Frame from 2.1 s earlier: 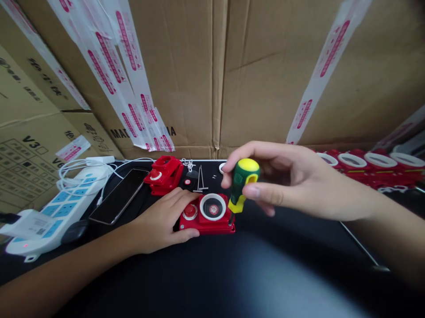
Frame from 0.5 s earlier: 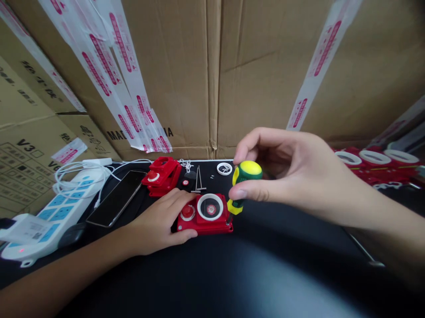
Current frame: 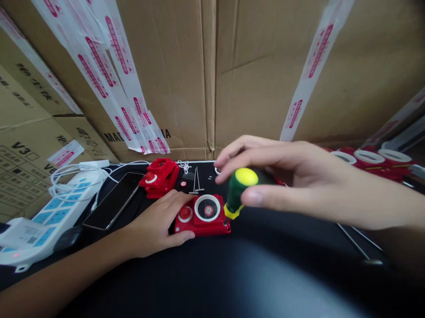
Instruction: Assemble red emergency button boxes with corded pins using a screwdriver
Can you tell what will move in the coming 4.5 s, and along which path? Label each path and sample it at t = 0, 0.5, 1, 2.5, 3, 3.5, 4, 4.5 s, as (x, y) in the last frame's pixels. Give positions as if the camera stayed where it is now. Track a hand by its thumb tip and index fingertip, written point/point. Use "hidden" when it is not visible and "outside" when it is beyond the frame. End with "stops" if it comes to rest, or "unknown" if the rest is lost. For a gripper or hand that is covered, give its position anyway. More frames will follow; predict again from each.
green and yellow screwdriver: (238, 193) (236, 194) (245, 187) (233, 194) (240, 189) (232, 188) stops
right hand: (238, 205)/(217, 186) (232, 211)/(225, 186) (225, 188)/(240, 185) (225, 212)/(217, 186) (224, 205)/(223, 187) (225, 200)/(215, 176) (225, 205)/(213, 188) (226, 208)/(221, 198)

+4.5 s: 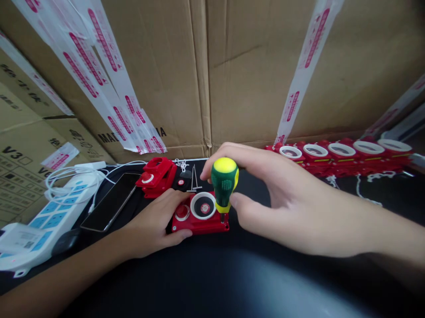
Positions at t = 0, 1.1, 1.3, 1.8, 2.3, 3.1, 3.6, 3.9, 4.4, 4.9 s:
green and yellow screwdriver: (224, 185) (225, 178) (228, 178) (238, 183) (270, 167) (234, 205) (241, 160) (241, 148) (246, 182) (251, 186)
red button box with white ring: (201, 215) (202, 215) (202, 215) (202, 214) (203, 213) (200, 214) (199, 214) (200, 216) (206, 229) (196, 230)
left hand: (191, 230)/(195, 199) (185, 224)/(206, 215) (185, 225)/(206, 215) (185, 224)/(206, 215) (186, 224)/(205, 218) (188, 228)/(206, 219) (188, 230)/(205, 217) (190, 239)/(207, 215) (182, 233)/(202, 202) (193, 257)/(188, 227)
right hand: (220, 205)/(214, 196) (225, 203)/(208, 190) (221, 199)/(216, 189) (240, 206)/(204, 177) (242, 197)/(240, 192) (232, 217)/(231, 213) (223, 169)/(227, 166) (223, 152)/(226, 148) (217, 142)/(246, 174) (223, 141)/(256, 186)

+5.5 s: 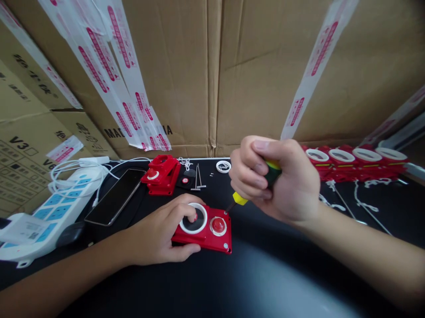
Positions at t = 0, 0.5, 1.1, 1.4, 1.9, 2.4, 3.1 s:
green and yellow screwdriver: (262, 180) (242, 178) (236, 175) (234, 174) (244, 176) (232, 180) hidden
left hand: (196, 244)/(197, 221) (195, 244)/(197, 221) (197, 254)/(196, 222) (197, 263)/(195, 222) (200, 260)/(196, 222) (200, 259)/(197, 223) (200, 254)/(196, 219)
right hand: (246, 141)/(269, 174) (231, 139)/(239, 170) (215, 181)/(230, 172) (223, 186)/(217, 170) (226, 192)/(233, 174) (237, 181)/(221, 164) unknown

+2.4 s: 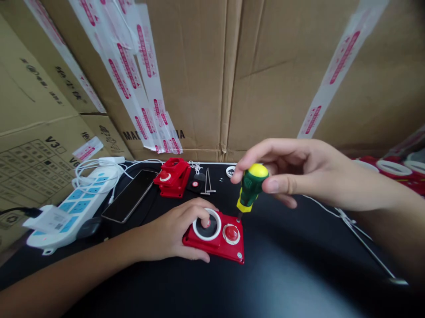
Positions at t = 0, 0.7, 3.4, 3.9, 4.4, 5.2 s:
green and yellow screwdriver: (250, 188) hidden (255, 191) (263, 185) (254, 189) (255, 184)
left hand: (210, 264)/(208, 227) (210, 260)/(207, 224) (209, 261)/(207, 223) (209, 257)/(207, 224) (209, 258)/(206, 224) (205, 252)/(204, 225)

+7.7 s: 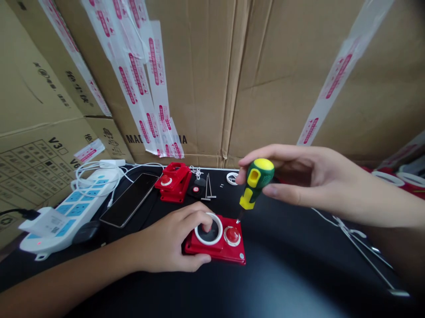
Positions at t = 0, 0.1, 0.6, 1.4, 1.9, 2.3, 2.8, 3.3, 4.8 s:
green and yellow screwdriver: (255, 183) (258, 181) (273, 157) (280, 140) (226, 231) (240, 195) (247, 163) (327, 188) (272, 195)
red button box with white ring: (216, 238) (217, 237) (215, 242) (210, 249) (210, 249) (208, 245) (212, 244) (213, 230) (215, 225)
small silver screw: (238, 221) (239, 221) (245, 213) (202, 218) hidden hidden hidden hidden hidden
left hand: (206, 261)/(208, 234) (206, 260)/(208, 233) (201, 263)/(205, 237) (200, 222)/(198, 225) (206, 238)/(198, 239) (207, 259)/(211, 221) (203, 273)/(212, 226) (206, 250)/(209, 212) (207, 248)/(210, 211)
right hand: (259, 193)/(239, 167) (260, 191)/(241, 164) (271, 158)/(258, 136) (284, 132)/(282, 114) (201, 239)/(208, 242) (228, 202)/(224, 202) (235, 162)/(237, 159) (324, 151)/(340, 207) (259, 168)/(273, 208)

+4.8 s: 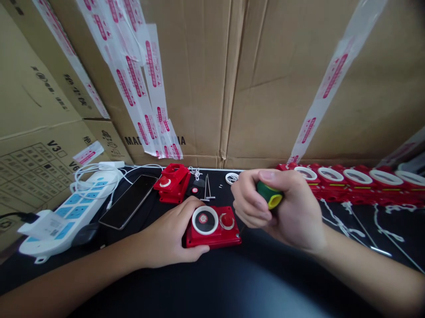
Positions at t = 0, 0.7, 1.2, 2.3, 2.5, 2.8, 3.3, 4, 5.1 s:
green and yellow screwdriver: (267, 196) (267, 195) (265, 196) (263, 205) (253, 211) (253, 213) (261, 203) (258, 210) (253, 207)
right hand: (254, 169)/(268, 209) (257, 167)/(267, 203) (254, 169)/(263, 206) (255, 181)/(265, 217) (246, 190)/(247, 209) (260, 222)/(240, 214) (264, 215)/(250, 204) (249, 230)/(244, 207) (264, 214)/(242, 202)

